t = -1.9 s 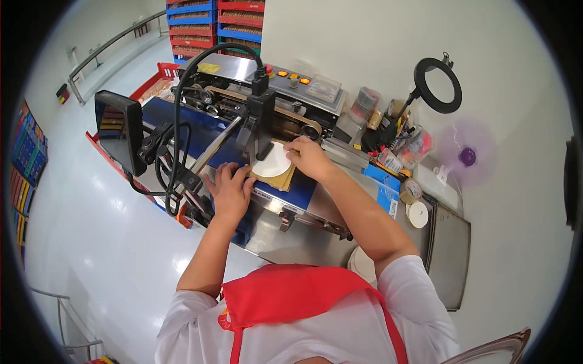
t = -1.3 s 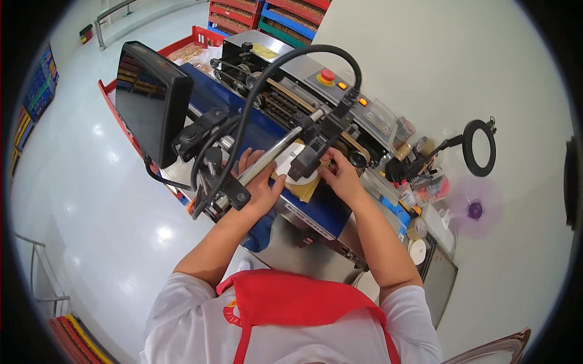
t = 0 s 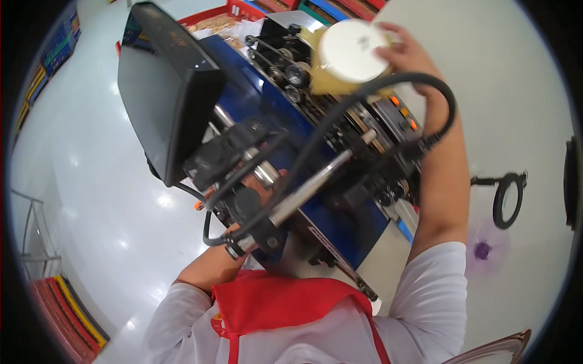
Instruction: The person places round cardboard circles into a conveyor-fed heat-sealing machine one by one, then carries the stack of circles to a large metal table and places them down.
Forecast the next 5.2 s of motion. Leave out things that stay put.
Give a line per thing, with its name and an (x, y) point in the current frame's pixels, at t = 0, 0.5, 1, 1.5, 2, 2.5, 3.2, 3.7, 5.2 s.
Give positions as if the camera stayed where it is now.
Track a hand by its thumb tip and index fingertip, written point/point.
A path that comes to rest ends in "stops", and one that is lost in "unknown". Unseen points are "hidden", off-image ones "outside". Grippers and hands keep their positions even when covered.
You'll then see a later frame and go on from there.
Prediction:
white cardboard circle: (353, 51) (394, 247) (417, 273) (418, 280) stops
white cardboard circle: hidden hidden hidden (356, 302) (411, 284) (393, 247) (389, 242) (374, 231) (342, 192)
yellow paper pad: (342, 73) (386, 259) (393, 260) (393, 260) (393, 260) (389, 260) (384, 254) (369, 243) (338, 207)
left hand: (284, 177)/(270, 155) (354, 284)/(372, 279) (360, 288)/(374, 284) (359, 281)/(372, 278) (363, 272)/(381, 253) (372, 262)/(380, 252) (364, 256)/(374, 247) (345, 246)/(354, 237) (316, 218)/(314, 195)
right hand: (383, 58)/(385, 35) (407, 244)/(411, 234) (422, 278)/(425, 279) (363, 300)/(368, 288) (419, 282)/(418, 274) (406, 248)/(412, 241) (400, 250)/(402, 242) (386, 240)/(388, 229) (362, 201)/(363, 192)

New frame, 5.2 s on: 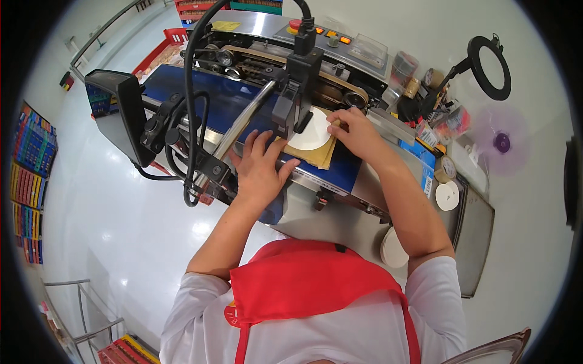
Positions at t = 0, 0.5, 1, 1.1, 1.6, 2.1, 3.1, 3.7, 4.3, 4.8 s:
white cardboard circle: (306, 128) (291, 121) (273, 114) (267, 111) (231, 47) (396, 157) (434, 193) hidden hidden hidden
yellow paper pad: (312, 144) (300, 138) (283, 127) (275, 122) (237, 66) (391, 190) (369, 181) (369, 181) (369, 181) hidden
stack of printed cardboard circles: (446, 197) (446, 197) (446, 197) (446, 197) (446, 197) (446, 197) (432, 194) (441, 194) (463, 231) outside
left hand: (293, 161)/(281, 141) (282, 146)/(269, 132) (269, 141)/(254, 128) (265, 142)/(248, 128) (256, 145)/(228, 131) (341, 211)/(355, 199) (433, 210)/(418, 199) (431, 201)/(417, 191) (457, 244)/(465, 217) (158, 356)/(160, 333)
right hand: (331, 128)/(329, 120) (329, 121)/(323, 117) (270, 60)/(265, 59) (259, 80)/(252, 76) (242, 46)/(231, 32) (405, 160)/(407, 137) (432, 192)/(437, 182) (443, 193)/(446, 182) (464, 234)/(473, 223) outside

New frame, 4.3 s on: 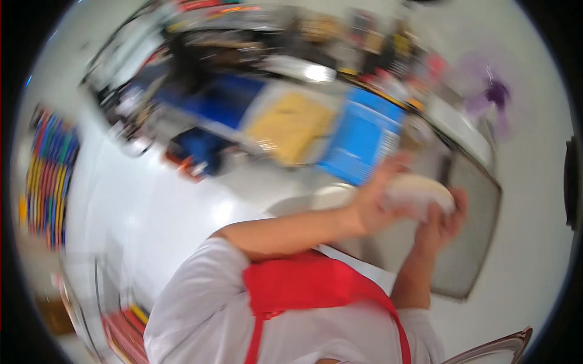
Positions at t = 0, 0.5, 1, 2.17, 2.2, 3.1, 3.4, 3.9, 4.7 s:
stack of printed cardboard circles: (419, 195) (108, 265) (78, 265) (54, 251) (55, 252) (64, 282) stops
left hand: (406, 211)/(407, 165) (98, 256)/(104, 236) (83, 317)/(76, 304) (41, 263)/(44, 260) (41, 263)/(46, 262) (68, 286)/(71, 289) (67, 290)/(72, 293) (71, 286)/(69, 291) (71, 284)/(71, 291)
right hand: (426, 203)/(446, 190) (116, 262)/(108, 259) (79, 256)/(75, 254) (57, 248)/(58, 249) (57, 250)/(58, 250) (69, 282)/(68, 282) stops

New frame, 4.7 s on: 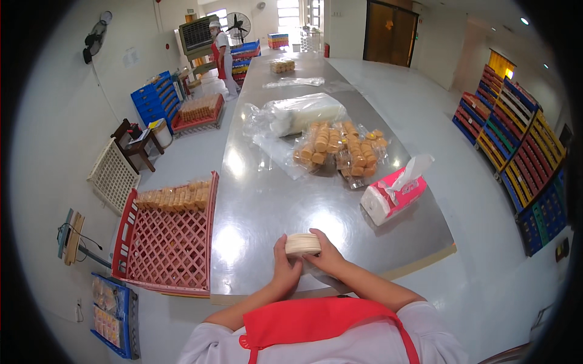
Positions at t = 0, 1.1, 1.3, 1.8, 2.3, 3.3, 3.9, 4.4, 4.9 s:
stack of printed cardboard circles: (302, 244) (352, 203) (353, 203) (351, 200) (351, 200) (351, 200) hidden hidden hidden
thick stack of cardboard circles: (302, 248) (351, 209) (352, 209) (350, 205) (350, 205) (350, 205) hidden hidden hidden
left hand: (299, 259)/(285, 237) (348, 203)/(336, 197) (347, 200)/(335, 196) (296, 193)/(297, 191) (320, 324)/(323, 317) outside outside unknown
right hand: (306, 256)/(311, 230) (403, 201)/(412, 194) (402, 203)/(412, 197) (343, 274)/(339, 269) (305, 328)/(294, 324) (233, 345)/(231, 341) (158, 323)/(159, 320) (123, 343)/(125, 341) unknown

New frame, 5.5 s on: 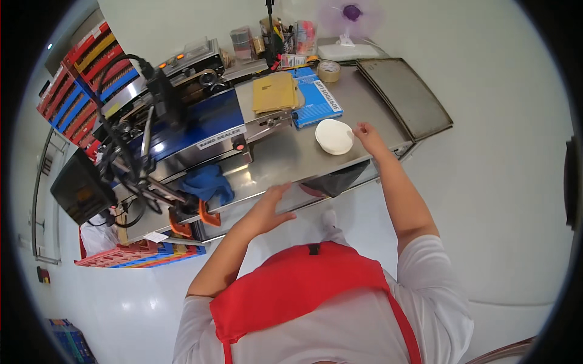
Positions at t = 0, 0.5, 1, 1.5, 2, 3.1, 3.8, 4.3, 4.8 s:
yellow paper pad: (275, 93) (275, 93) (275, 93) (275, 93) (271, 100) (251, 103) (237, 108) (221, 115) (208, 121)
stack of blank cardboard circles: (334, 136) (311, 150) (308, 145) stops
white cardboard circle: hidden hidden (316, 149) (278, 93) (267, 99) (241, 100) (226, 105) (212, 111) (199, 117)
left hand: (295, 218)/(291, 187) (312, 172)/(298, 141) (287, 169)/(285, 147) (272, 122)/(266, 101) (270, 123)/(262, 107) (244, 124)/(239, 112) (238, 133)/(227, 116) (225, 140)/(210, 124) (211, 146)/(194, 132)
right hand: (352, 131)/(358, 125) (315, 148)/(316, 141) (326, 137)/(326, 135) (289, 78)/(285, 76) (278, 91)/(279, 88) (263, 98)/(253, 90) (249, 100)/(238, 93) (233, 107)/(224, 99) (219, 113)/(210, 105)

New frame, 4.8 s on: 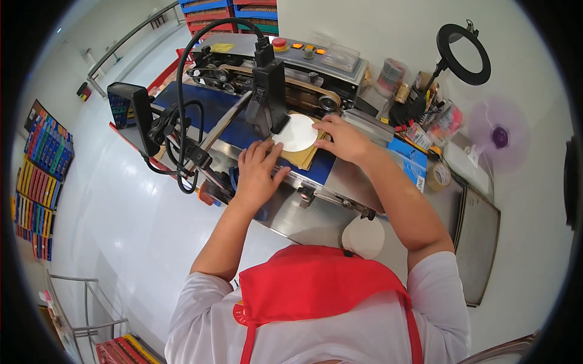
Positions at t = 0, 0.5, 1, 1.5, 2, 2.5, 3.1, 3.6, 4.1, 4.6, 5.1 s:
yellow paper pad: (300, 146) (286, 140) (275, 133) (259, 129) (255, 120) (274, 46) (369, 179) (372, 174) stops
white cardboard circle: (295, 133) (279, 127) (252, 120) (235, 111) (229, 107) (262, 21) (389, 140) (436, 207) (436, 195) stops
white cardboard circle: hidden hidden hidden hidden hidden hidden hidden hidden hidden (364, 232) (419, 184)
left hand: (284, 170)/(280, 145) (273, 161)/(264, 141) (266, 151)/(253, 134) (253, 143)/(240, 127) (241, 142)/(227, 125) (245, 150)/(226, 134) (346, 220)/(357, 199) (338, 220)/(350, 204) (312, 225)/(322, 220) (321, 243)/(332, 239) (344, 217)/(358, 205)
right hand: (316, 145)/(316, 127) (301, 139)/(301, 122) (310, 109)/(307, 99) (251, 59)/(251, 63) (245, 100)/(234, 92) (272, 25)/(273, 15) (401, 157)/(398, 150) (440, 214)/(445, 212) (430, 205)/(437, 201) (374, 231)/(379, 224) (434, 188)/(433, 183)

